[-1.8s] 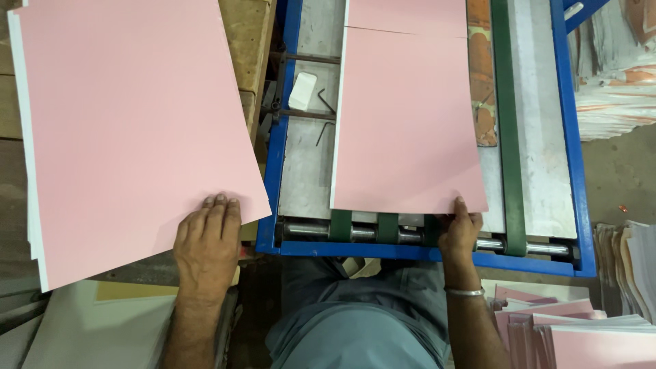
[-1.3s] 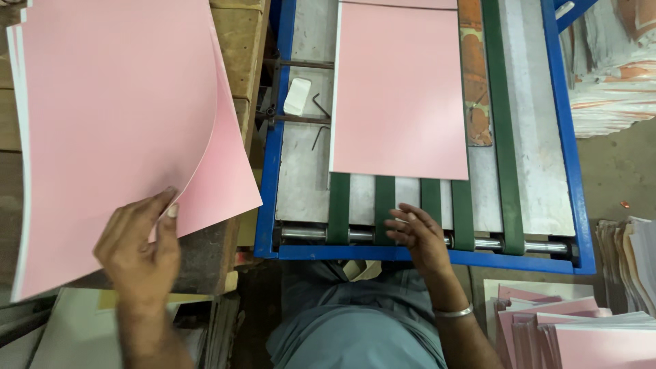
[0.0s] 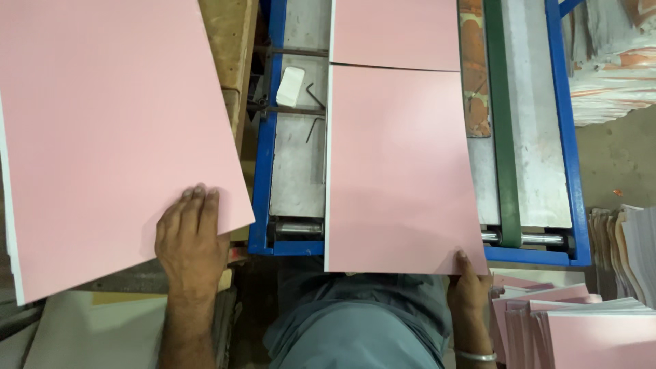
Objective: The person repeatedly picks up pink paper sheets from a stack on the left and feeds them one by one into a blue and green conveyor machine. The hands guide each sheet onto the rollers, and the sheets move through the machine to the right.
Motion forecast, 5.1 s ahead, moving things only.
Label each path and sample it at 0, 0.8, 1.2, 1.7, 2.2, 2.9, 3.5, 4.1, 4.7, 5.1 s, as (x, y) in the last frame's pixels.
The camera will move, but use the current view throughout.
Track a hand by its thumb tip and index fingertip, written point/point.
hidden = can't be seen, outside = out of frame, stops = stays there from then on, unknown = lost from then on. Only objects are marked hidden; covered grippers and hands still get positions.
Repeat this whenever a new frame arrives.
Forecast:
pink paper sheet: (402, 164) (408, 109) (399, 14) (399, 14) (399, 14) (399, 14) (399, 14) hidden hidden hidden
pink paper sheet: (113, 123) (113, 123) (143, 146) (305, 160) (417, 142) (401, 132) outside stops
pink paper sheet: hidden hidden hidden (120, 127) (120, 127) (120, 127) (57, 119) (93, 116) (178, 151) (355, 128)
left hand: (215, 210)/(213, 191) (223, 216)/(219, 199) (239, 232)/(233, 200) (288, 240)/(262, 201) (228, 211)/(219, 193) (212, 218)/(215, 201) (95, 158)/(90, 144) (161, 144)/(153, 140) (314, 212)/(310, 181) (282, 229)/(255, 186)
right hand: (463, 255)/(462, 249) (452, 191)/(445, 186) (373, 239)/(358, 224) (426, 206)/(422, 195) (475, 225)/(473, 229) (458, 209)/(459, 206) (294, 303)/(283, 295) (277, 333)/(275, 309) (350, 247)/(332, 221) (445, 199)/(448, 192)

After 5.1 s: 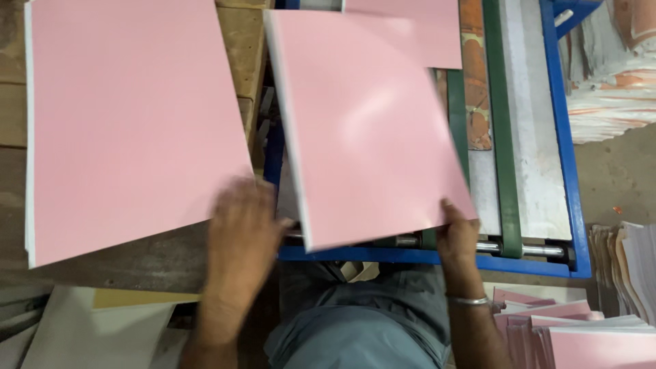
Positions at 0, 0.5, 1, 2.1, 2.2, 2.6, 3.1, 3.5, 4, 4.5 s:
pink paper sheet: (364, 128) (410, 114) (413, 3) (413, 3) (413, 3) (413, 3) (413, 3) hidden hidden hidden
pink paper sheet: (128, 113) (128, 113) (128, 113) (416, 130) (416, 145) (401, 148) (403, 109) (404, 11) stops
pink paper sheet: hidden hidden hidden (149, 115) (149, 115) (149, 115) (149, 115) (157, 124) (282, 133) (415, 134)
left hand: (289, 227)/(263, 184) (233, 214)/(230, 185) (230, 224)/(229, 197) (238, 211)/(243, 190) (238, 205)/(242, 190) (232, 210)/(230, 196) (242, 215)/(236, 201) (215, 220)/(216, 191) (329, 233)/(316, 202) (240, 205)/(242, 188)
right hand: (447, 201)/(450, 195) (462, 193)/(472, 194) (443, 171)/(440, 167) (469, 204)/(474, 198) (466, 223)/(469, 219) (447, 227)/(449, 218) (437, 189)/(431, 186) (419, 208)/(409, 202) (381, 192)/(375, 187) (466, 203)/(471, 197)

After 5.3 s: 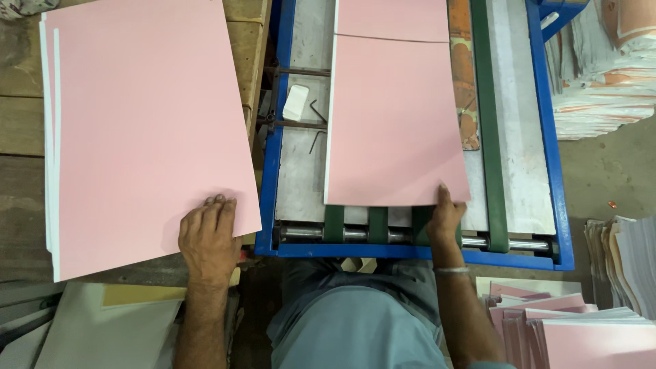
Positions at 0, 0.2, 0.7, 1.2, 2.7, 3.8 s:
pink paper sheet: (394, 120) (393, 105) (401, 55) (401, 55) (401, 55) hidden
pink paper sheet: (151, 133) (151, 133) (154, 141) (339, 118) (387, 95) (387, 95)
pink paper sheet: hidden hidden hidden (137, 125) (137, 125) (394, 120)
left hand: (228, 214)/(230, 200) (229, 218)/(231, 200) (223, 217)/(221, 182) (269, 225)/(244, 192) (230, 224)/(230, 201) (233, 208)/(233, 193)
right hand: (445, 184)/(450, 189) (434, 182)/(425, 182) (370, 213)/(357, 200) (428, 182)/(427, 175) (430, 191)/(422, 187) (464, 187)/(470, 176)

